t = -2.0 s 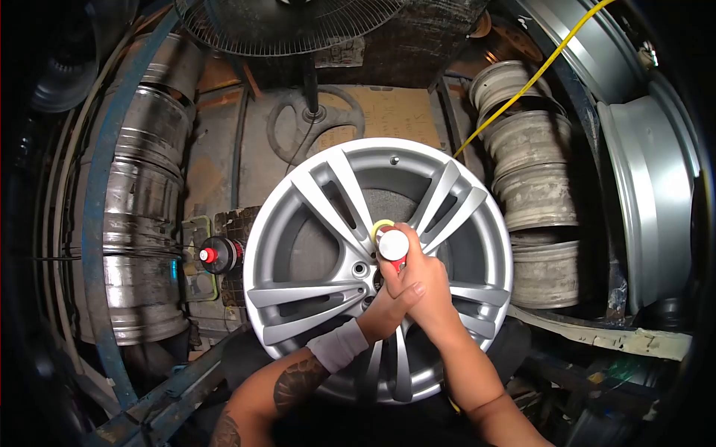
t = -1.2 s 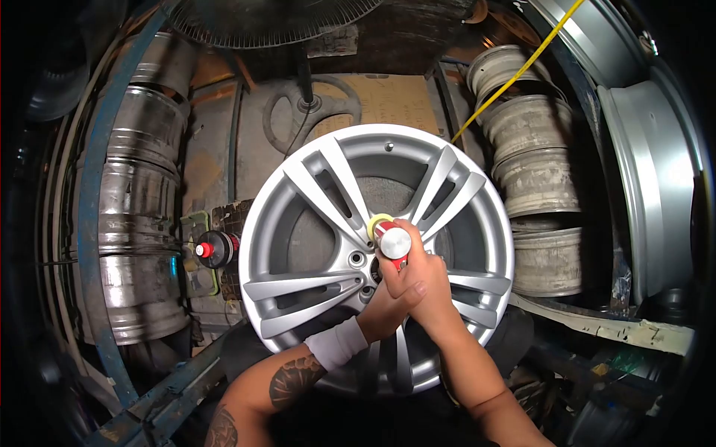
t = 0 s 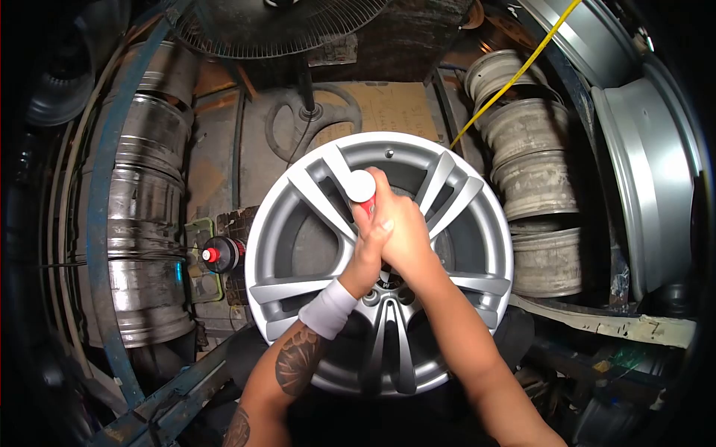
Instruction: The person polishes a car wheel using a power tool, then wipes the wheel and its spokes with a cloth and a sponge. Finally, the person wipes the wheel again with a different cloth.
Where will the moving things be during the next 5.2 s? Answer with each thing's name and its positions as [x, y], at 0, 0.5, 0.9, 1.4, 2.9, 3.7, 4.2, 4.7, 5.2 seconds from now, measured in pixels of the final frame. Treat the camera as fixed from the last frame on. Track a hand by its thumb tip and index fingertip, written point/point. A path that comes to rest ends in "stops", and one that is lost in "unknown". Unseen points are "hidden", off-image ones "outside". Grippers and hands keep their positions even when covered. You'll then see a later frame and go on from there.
red pneumatic polisher: [361, 191] [393, 246] [355, 191] [391, 248] [391, 245] [397, 245] [354, 194] [372, 229] [386, 245]
left hand: [387, 221]/[386, 196] [421, 285]/[425, 260] [378, 221]/[368, 194] [420, 286]/[408, 259] [416, 281]/[412, 253] [422, 285]/[422, 256] [375, 223]/[375, 198] [396, 263]/[388, 236] [411, 283]/[399, 251]
right hand: [358, 210]/[371, 175] [382, 263]/[398, 224] [354, 208]/[368, 177] [383, 267]/[400, 231] [380, 262]/[396, 223] [387, 263]/[402, 226] [351, 214]/[364, 177] [371, 248]/[383, 208] [383, 269]/[401, 230]

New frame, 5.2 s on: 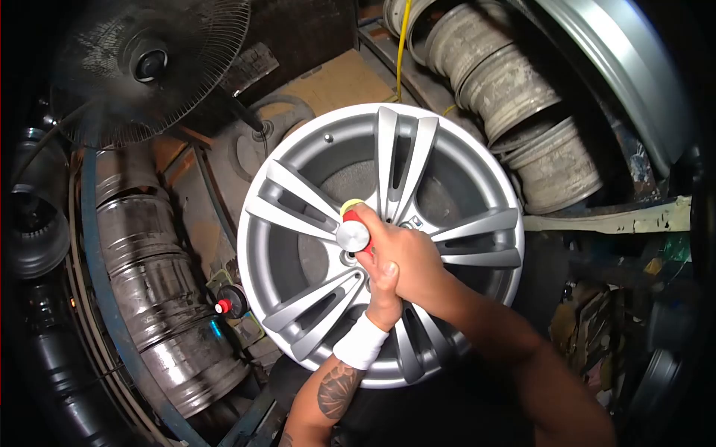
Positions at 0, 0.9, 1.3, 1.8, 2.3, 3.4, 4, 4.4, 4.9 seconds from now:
red pneumatic polisher: [354, 234] [448, 218] [529, 183] [419, 222] [293, 202] [548, 307] [545, 306] [540, 303] [406, 247]
left hand: [388, 264]/[376, 230] [408, 287]/[404, 254] [333, 214]/[291, 185] [420, 296]/[405, 282] [359, 242]/[353, 227] [372, 273]/[343, 238] [406, 324]/[384, 298] [413, 341]/[406, 305] [413, 343]/[406, 310]
right hand: [362, 257]/[360, 212] [445, 240]/[442, 209] [542, 192]/[516, 203] [413, 240]/[413, 213] [295, 221]/[296, 190] [547, 326]/[540, 294] [545, 324]/[535, 296] [534, 315]/[532, 292] [396, 266]/[402, 238]

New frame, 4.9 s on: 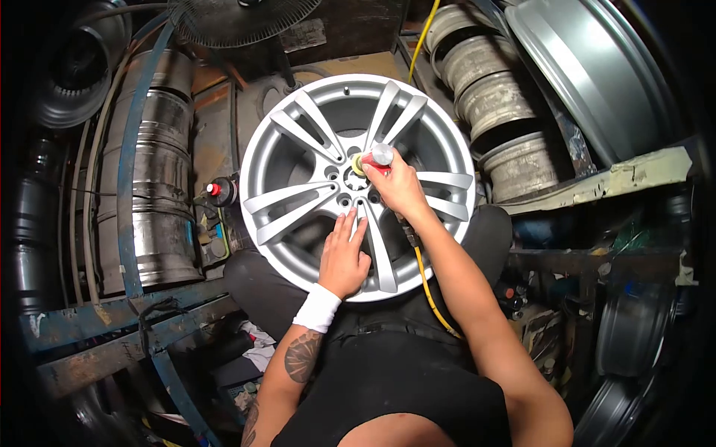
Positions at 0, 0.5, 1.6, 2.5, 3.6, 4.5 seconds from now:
red pneumatic polisher: [377, 160] [365, 169] [511, 234] [518, 329] [556, 350] [549, 359]
left hand: [361, 255]/[363, 220] [362, 254]/[362, 225] [441, 288]/[441, 285] [320, 245]/[312, 239] [337, 303]/[338, 285] [328, 381]/[327, 380]
right hand: [366, 166]/[376, 157] [366, 184]/[375, 158] [510, 241]/[488, 228] [510, 337]/[514, 329] [551, 352]/[562, 350] [447, 357]/[448, 349]

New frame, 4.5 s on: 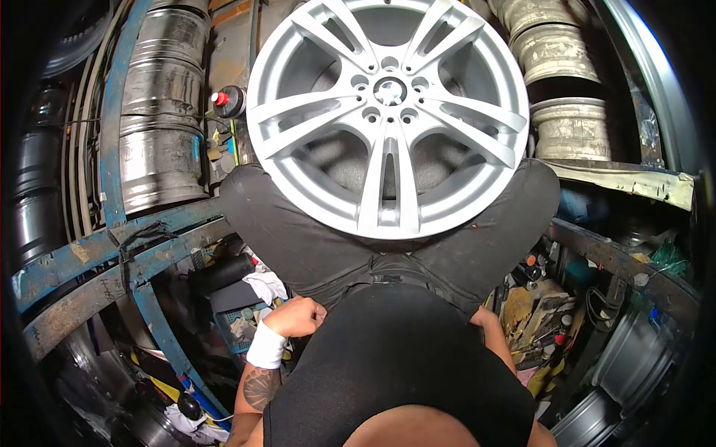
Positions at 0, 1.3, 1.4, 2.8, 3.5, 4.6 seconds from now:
yellow and gray cloth: hidden hidden hidden [556, 367] [556, 367] [427, 258]
left hand: [324, 324]/[323, 321] [325, 289]/[323, 295] [309, 288]/[305, 302] [427, 242]/[415, 245] [412, 244]/[400, 248] [401, 241]/[422, 230]
right hand: [454, 313]/[456, 304] [539, 143]/[530, 124] [540, 99]/[528, 81] [525, 381]/[522, 383] [540, 394]/[540, 400] [426, 287]/[424, 271]

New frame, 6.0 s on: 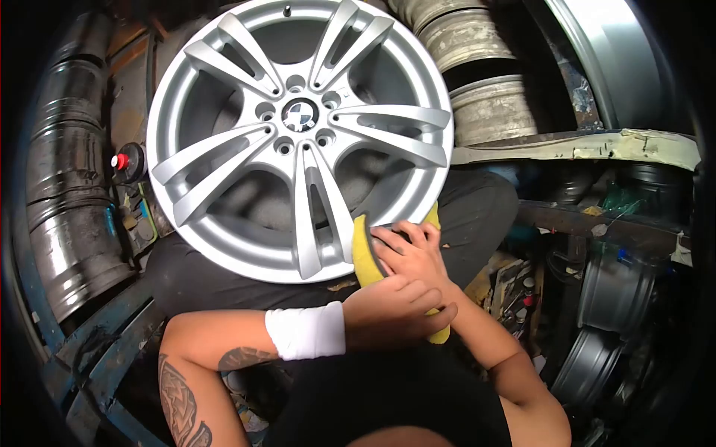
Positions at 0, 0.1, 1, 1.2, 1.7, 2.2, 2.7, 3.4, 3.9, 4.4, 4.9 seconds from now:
yellow and gray cloth: [386, 263] [385, 260] [410, 216] [416, 210] [331, 276] [338, 256] [341, 275] [327, 287] [319, 288] [319, 251] [307, 227]
left hand: [420, 322]/[446, 308] [421, 325]/[451, 308] [411, 305]/[435, 289] [410, 297]/[430, 279] [408, 354]/[409, 344] [406, 341]/[403, 329] [404, 359]/[399, 351] [404, 356]/[396, 352] [402, 329]/[406, 320] [389, 280]/[383, 279] [393, 272]/[393, 260]
right hand: [378, 261]/[374, 240] [391, 257]/[391, 234] [410, 211]/[399, 195] [409, 208]/[415, 182] [340, 289]/[324, 266] [333, 260]/[331, 251] [334, 259]/[331, 250] [343, 285]/[343, 275] [334, 301]/[328, 278] [310, 265]/[302, 232] [298, 227]/[294, 193]

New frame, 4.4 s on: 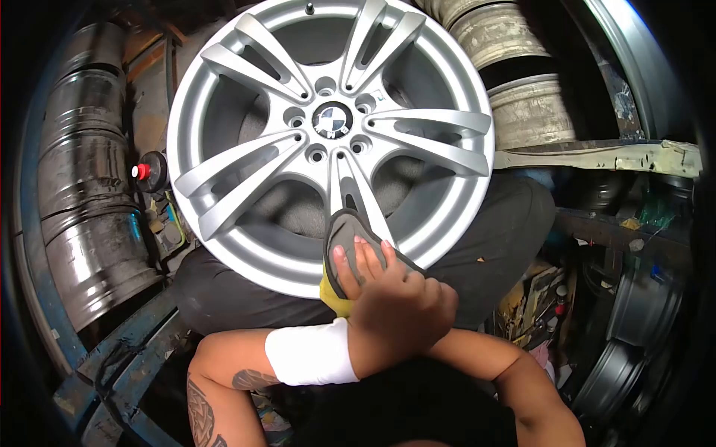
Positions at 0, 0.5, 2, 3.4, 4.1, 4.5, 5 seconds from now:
yellow and gray cloth: [352, 257] [345, 238] [331, 224] [278, 290] [316, 258] [267, 300] [306, 299]
left hand: [429, 301]/[423, 301] [434, 295]/[435, 283] [394, 303]/[389, 300] [358, 344]/[354, 336] [381, 332]/[375, 331] [370, 396]/[384, 383] [391, 390]/[390, 385]
right hand: [345, 282]/[338, 248] [333, 242]/[328, 206] [319, 180]/[318, 144] [289, 280]/[280, 256] [318, 222]/[324, 208] [265, 297]/[244, 266] [328, 311]/[295, 299]

